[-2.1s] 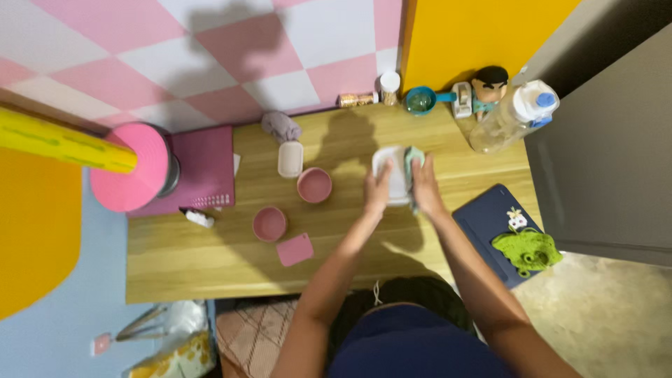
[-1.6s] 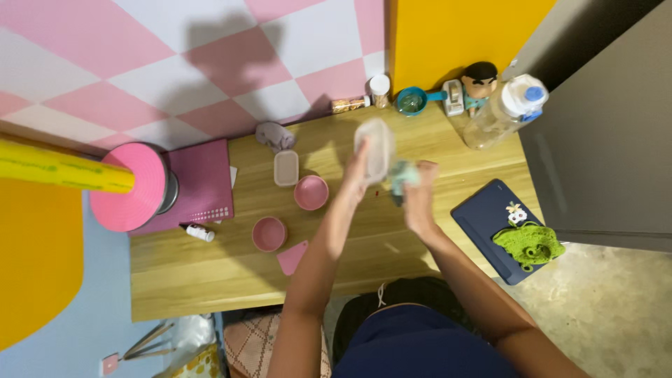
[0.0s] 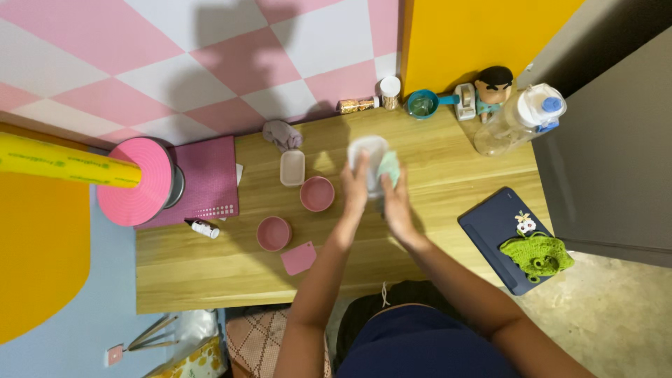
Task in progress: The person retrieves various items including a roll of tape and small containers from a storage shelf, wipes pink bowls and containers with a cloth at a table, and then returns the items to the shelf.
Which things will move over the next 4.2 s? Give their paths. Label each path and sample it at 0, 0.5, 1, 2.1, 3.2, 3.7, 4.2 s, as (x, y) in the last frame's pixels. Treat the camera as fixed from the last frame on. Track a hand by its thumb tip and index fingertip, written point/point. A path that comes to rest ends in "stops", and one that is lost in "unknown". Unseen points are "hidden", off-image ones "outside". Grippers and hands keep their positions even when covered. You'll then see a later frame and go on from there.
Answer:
white lidded plastic container: (368, 163) (389, 214) (337, 228) (335, 184) (337, 190) (344, 195) (354, 128)
mint green cloth: (390, 170) (401, 163) (396, 187) stops
left hand: (364, 155)/(364, 155) (389, 200)/(388, 197) (328, 223)/(327, 225) (322, 182)/(331, 178) (325, 187)/(336, 186) (333, 192)/(341, 192) (347, 122)/(348, 130)
right hand: (386, 178)/(394, 160) (410, 147)/(399, 142) (369, 131)/(361, 117) (361, 106)/(351, 98) (361, 97)/(358, 95) (362, 99)/(354, 93) (375, 98)/(373, 96)

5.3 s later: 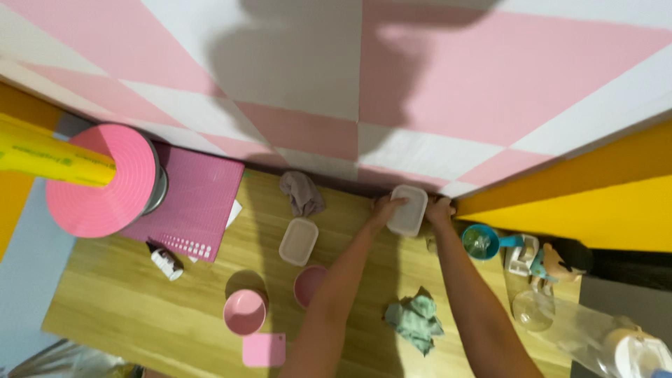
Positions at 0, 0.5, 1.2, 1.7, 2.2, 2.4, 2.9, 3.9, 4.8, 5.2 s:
white lidded plastic container: (406, 210) (361, 224) (374, 258) (339, 300) (271, 363) outside (173, 370) outside outside outside
small beige plastic container: (298, 242) (298, 242) (298, 242) (298, 242) (298, 242) (298, 242) (295, 240) outside outside outside
slim bottle of gold decorations: (442, 204) (407, 200) (407, 231) (346, 276) (284, 335) (257, 352) (197, 336) outside outside outside
toothpick jar with white lid: (436, 253) (436, 253) (436, 253) (437, 280) (305, 329) (261, 360) (207, 348) outside outside outside
left hand: (408, 197)/(411, 193) (365, 223)/(362, 215) (369, 248)/(373, 239) (328, 293)/(349, 279) (248, 342)/(270, 319) (217, 351)/(239, 327) (182, 334)/(205, 314) outside outside outside
right hand: (425, 189)/(442, 191) (397, 198)/(413, 196) (416, 237)/(430, 231) (430, 270)/(459, 250) (318, 308)/(332, 283) (271, 325)/(278, 310) (287, 252)/(310, 242) outside outside outside

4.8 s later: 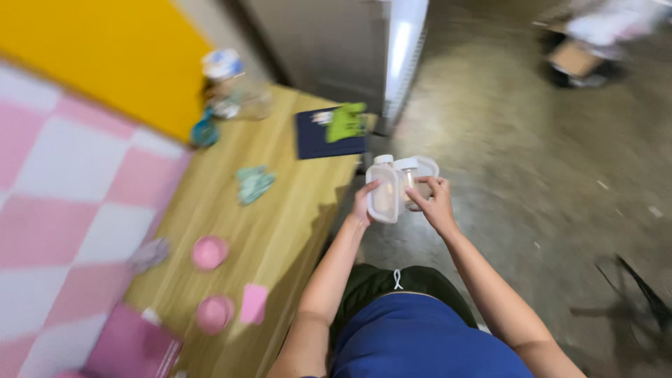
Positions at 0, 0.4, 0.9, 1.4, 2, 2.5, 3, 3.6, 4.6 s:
white lidded plastic container: (382, 193) (286, 194) (284, 186) (389, 165) (385, 204) (357, 192) (319, 163) (323, 168) (314, 161)
small beige plastic container: (423, 173) (309, 189) (302, 175) hidden hidden hidden hidden hidden hidden
slim bottle of gold decorations: (384, 168) (381, 171) (376, 175) (372, 178) (386, 220) (351, 213) (347, 222) (350, 222) (309, 173)
toothpick jar with white lid: (410, 184) (365, 185) (320, 186) (284, 187) stops
left hand: (376, 180)/(392, 177) (278, 186)/(290, 185) (274, 180)/(282, 179) (384, 165)/(380, 161) (380, 207)/(378, 203) (355, 209)/(352, 208) (347, 220)/(343, 213) (354, 222)/(338, 219) (356, 224)/(336, 228)
right hand: (407, 190)/(415, 180) (300, 193)/(295, 181) (304, 168)/(299, 165) (396, 164)/(388, 134) (396, 207)/(391, 196) (364, 195)/(358, 189) (319, 164)/(328, 154) (338, 201)/(330, 194) (319, 168)/(317, 158)

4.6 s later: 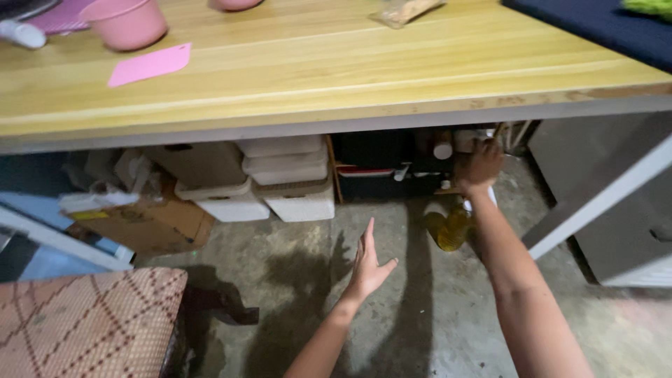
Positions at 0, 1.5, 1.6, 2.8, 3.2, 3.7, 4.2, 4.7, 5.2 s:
left hand: (395, 262)/(369, 219) outside/(591, 204) unknown
right hand: (464, 154)/(479, 142) outside outside unknown

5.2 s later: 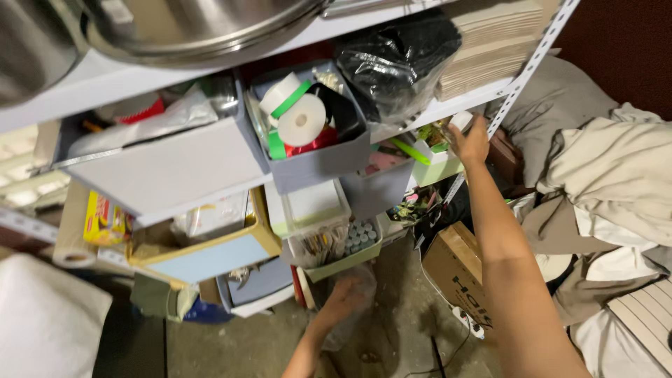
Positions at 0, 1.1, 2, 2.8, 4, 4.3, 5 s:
number 3 candle pack: hidden (458, 131) (497, 319) outside hidden hidden hidden
number 3 candle pack: hidden hidden (479, 303) outside hidden hidden hidden
left hand: (364, 298)/(362, 280) (369, 288)/(372, 280) (424, 310)/(430, 297) unknown
right hand: (450, 126)/(475, 115) (458, 140)/(460, 130) (465, 352)/(474, 343) outside unknown

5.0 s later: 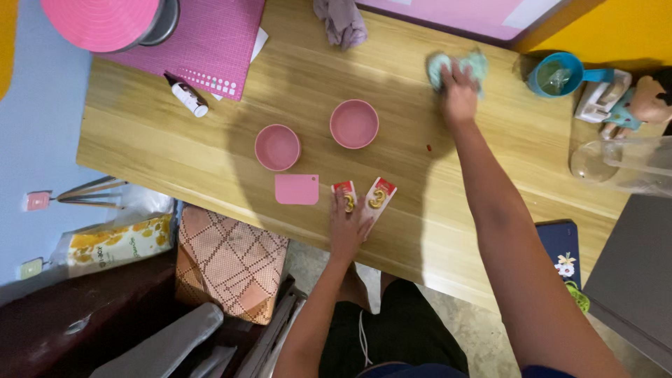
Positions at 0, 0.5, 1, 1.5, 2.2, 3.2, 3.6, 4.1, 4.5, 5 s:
mint green cloth: (457, 71) (437, 230) (466, 307) (462, 256) stops
pink bowl: (354, 124) (354, 124) (354, 124) (354, 124) (337, 146) (463, 138) (470, 142) (506, 231) outside outside
pink bowl: (277, 147) (277, 147) (277, 147) (276, 148) (334, 160) (448, 146) (454, 147) (494, 201) outside outside
pink plastic scraper: (297, 189) (297, 189) (297, 189) (297, 189) (297, 189) (351, 189) (381, 191) (403, 218) outside outside
number 3 candle pack: (376, 205) (376, 205) (376, 205) (413, 202) stops
left hand: (371, 221)/(361, 197) (370, 216)/(366, 192) (401, 216)/(418, 200) (270, 181)/(268, 172) (316, 157)/(318, 145) (339, 194)/(337, 187) (370, 194)/(369, 190) (391, 221)/(398, 214) outside outside
right hand: (450, 92)/(443, 67) (437, 253)/(433, 238) (478, 340)/(484, 325) (408, 220)/(418, 207) (351, 154)/(357, 138) (463, 159)/(468, 153) (468, 169)/(479, 171) (490, 245)/(492, 224) outside outside

